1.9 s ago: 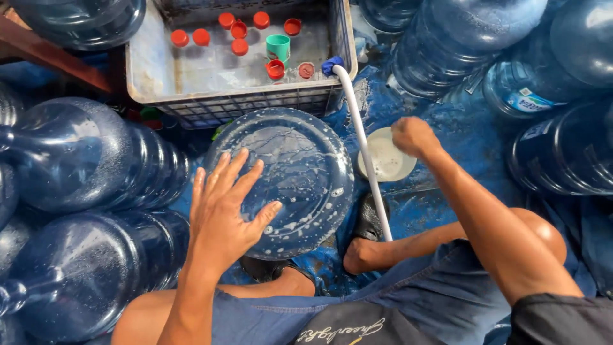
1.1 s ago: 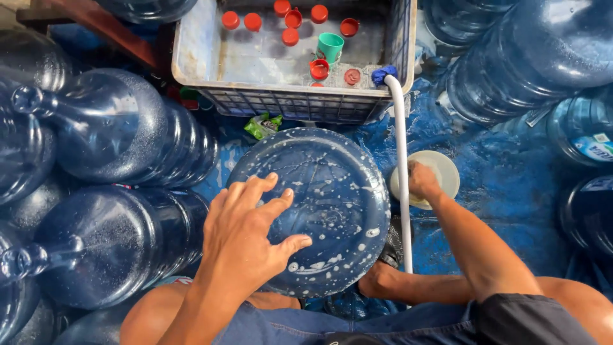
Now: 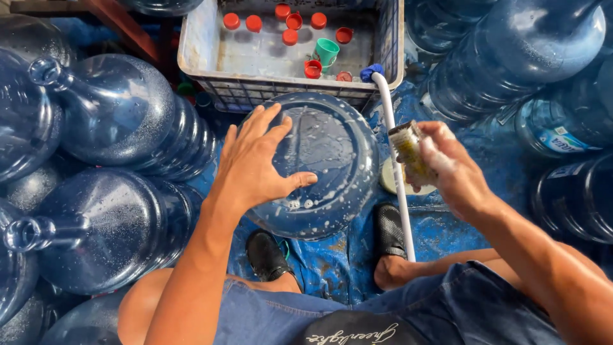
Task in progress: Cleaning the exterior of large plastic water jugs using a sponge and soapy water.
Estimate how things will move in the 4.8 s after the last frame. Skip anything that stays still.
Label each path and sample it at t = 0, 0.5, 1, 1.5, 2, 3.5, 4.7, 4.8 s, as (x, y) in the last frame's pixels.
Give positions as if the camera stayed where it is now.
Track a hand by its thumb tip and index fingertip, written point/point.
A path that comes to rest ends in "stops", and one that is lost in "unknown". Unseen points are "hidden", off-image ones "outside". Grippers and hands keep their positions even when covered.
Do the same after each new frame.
large blue plastic water jug: (303, 166) (307, 164) (296, 157) (299, 158) (301, 157) (292, 152) (284, 150) (282, 149)
small wooden scrub brush: (411, 155) (404, 143) (345, 163) (350, 191) (367, 197) (320, 199) (339, 186) (329, 199)
left hand: (315, 182)/(288, 123) (319, 177)/(304, 121) (320, 162)/(304, 116) (321, 163)/(308, 117) (320, 161)/(309, 116) (318, 145)/(289, 108) (308, 134)/(277, 104) (306, 133)/(275, 103)
right hand: (425, 140)/(409, 131) (404, 161)/(405, 131) (355, 177)/(341, 159) (350, 195)/(361, 183) (359, 212)/(367, 196) (332, 207)/(317, 201) (339, 193)/(338, 190) (329, 205)/(326, 206)

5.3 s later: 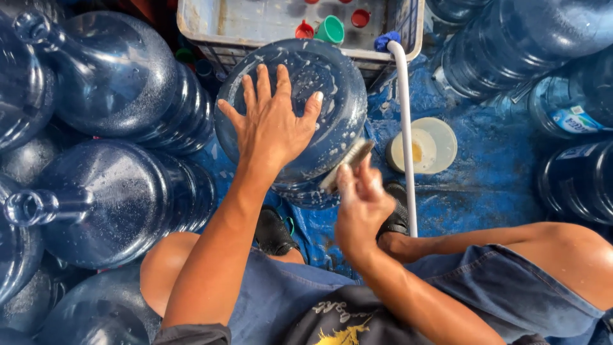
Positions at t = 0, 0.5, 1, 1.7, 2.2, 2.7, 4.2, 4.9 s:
large blue plastic water jug: (291, 120) (292, 119) (292, 119) (297, 123) (302, 122) (310, 127) (316, 131) (309, 129)
small wooden scrub brush: (348, 165) (336, 178) (367, 146) (363, 107) (329, 158) (399, 125) (356, 154) (392, 110)
left hand: (316, 99)/(280, 71) (316, 99)/(280, 73) (320, 101)/(284, 72) (321, 102)/(296, 74) (332, 111)/(308, 76) (335, 128)/(317, 83) (333, 149)/(340, 94) (330, 135)/(328, 81)
right hand: (342, 173)/(354, 149) (329, 193)/(346, 166) (360, 162)/(371, 141) (377, 122)/(362, 98) (361, 184)/(314, 148) (397, 146)/(405, 118) (393, 174)/(346, 144) (391, 133)/(394, 99)

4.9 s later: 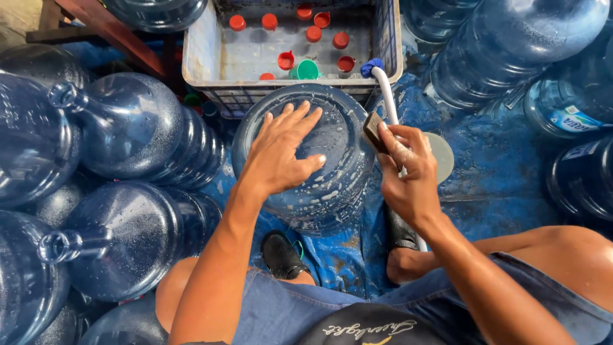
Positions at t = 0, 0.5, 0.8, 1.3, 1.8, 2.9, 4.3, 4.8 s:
large blue plastic water jug: (305, 156) (295, 155) (289, 156) (286, 153) (287, 155) (292, 155) (290, 162) (301, 168)
small wooden scrub brush: (376, 133) (359, 154) (362, 150) (357, 163) (341, 189) (360, 167) (333, 198) (343, 216)
left hand: (324, 160)/(319, 111) (318, 144)/(306, 109) (319, 138)/(298, 107) (318, 135)/(294, 105) (315, 138)/(297, 106) (310, 139)/(301, 110) (310, 141)/(297, 110) (323, 157)/(314, 122)
right hand: (380, 153)/(375, 124) (358, 172)/(358, 146) (356, 168)/(365, 137) (347, 174)/(366, 149) (335, 199)/(343, 186) (351, 177)/(362, 161) (337, 208)/(332, 200) (345, 225)/(342, 220)

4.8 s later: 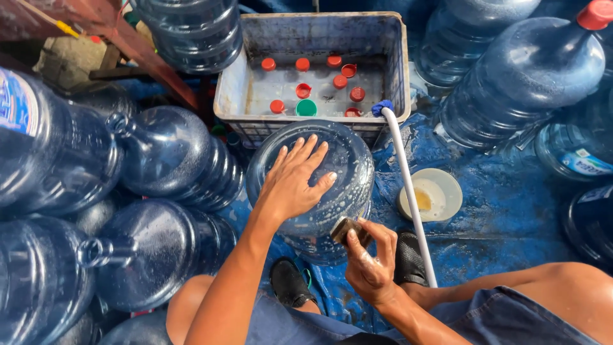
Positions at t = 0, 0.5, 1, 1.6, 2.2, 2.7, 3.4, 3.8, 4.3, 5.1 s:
large blue plastic water jug: (310, 187) (318, 188) (320, 189) (310, 188) (302, 184) (305, 184) (329, 201) (326, 206) (330, 204) (338, 197)
small wooden scrub brush: (347, 231) (374, 191) (358, 195) (375, 208) (366, 197) (323, 232) (313, 203) (320, 196) (322, 193) (286, 173)
left hand: (330, 177)/(324, 147) (335, 187)/(337, 157) (334, 193)/(346, 169) (326, 190)/(332, 160) (313, 178)/(315, 152) (317, 187)/(328, 159) (285, 164)/(286, 137) (267, 181)/(258, 153) (271, 188)/(270, 166) (301, 197)/(277, 165)
right hand: (349, 240)/(345, 233) (386, 205)/(373, 186) (385, 204)/(346, 181) (374, 223)/(377, 202) (357, 211)/(369, 192) (328, 263)/(316, 230) (346, 213)/(300, 200) (352, 205)/(310, 192) (352, 201)/(310, 188) (312, 191)/(276, 173)

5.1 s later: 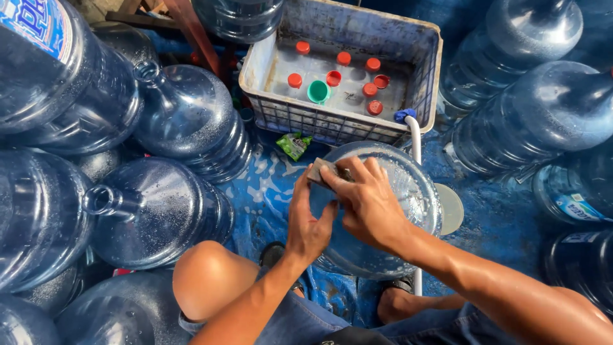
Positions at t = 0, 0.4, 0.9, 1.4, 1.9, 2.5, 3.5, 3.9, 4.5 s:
large blue plastic water jug: (375, 209) (366, 207) (363, 207) (373, 202) (369, 204) (389, 197) (362, 185) (356, 169) (353, 173)
small wooden scrub brush: (325, 173) (339, 147) (349, 148) (353, 210) (397, 195) (367, 212) (457, 181) (403, 188) (367, 204)
left hand: (337, 202)/(316, 163) (326, 199)/(301, 165) (323, 197)/(307, 163) (314, 195)/(312, 167) (315, 198)/(317, 168) (333, 198)/(334, 168) (358, 194)/(361, 153) (365, 159)/(348, 130) (364, 156)/(345, 133)
right hand: (346, 197)/(315, 172) (359, 170)/(332, 146) (358, 168)/(343, 142) (385, 234)/(343, 207) (427, 224)/(388, 190) (394, 242)/(358, 210) (468, 192)/(457, 184) (418, 216)/(403, 189) (388, 226)/(362, 203)

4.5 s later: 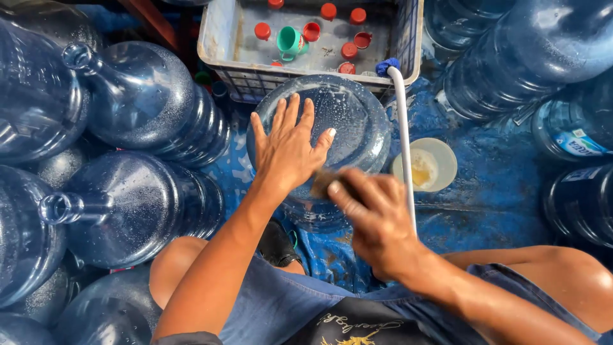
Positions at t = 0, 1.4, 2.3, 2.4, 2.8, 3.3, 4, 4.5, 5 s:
large blue plastic water jug: (319, 149) (306, 158) (309, 163) (311, 164) (309, 168) (312, 176) (333, 187) (329, 185) (324, 184)
small wooden scrub brush: (329, 184) (338, 220) (375, 133) (345, 162) (342, 182) (379, 150) (312, 111) (300, 113) (297, 113)
left hand: (327, 129)/(307, 104) (328, 142)/(308, 109) (322, 161)/(328, 128) (319, 154)/(333, 135) (318, 174)/(328, 137) (328, 175)/(315, 133) (360, 197)/(349, 152) (363, 205)/(346, 164) (360, 203)/(342, 160)
right hand: (354, 205)/(321, 185) (365, 270)/(332, 216) (379, 152)/(379, 126) (368, 177)/(341, 154) (378, 198)/(338, 174) (395, 170)/(378, 147) (339, 126)/(304, 109) (320, 119)/(295, 111) (310, 124)/(288, 113)

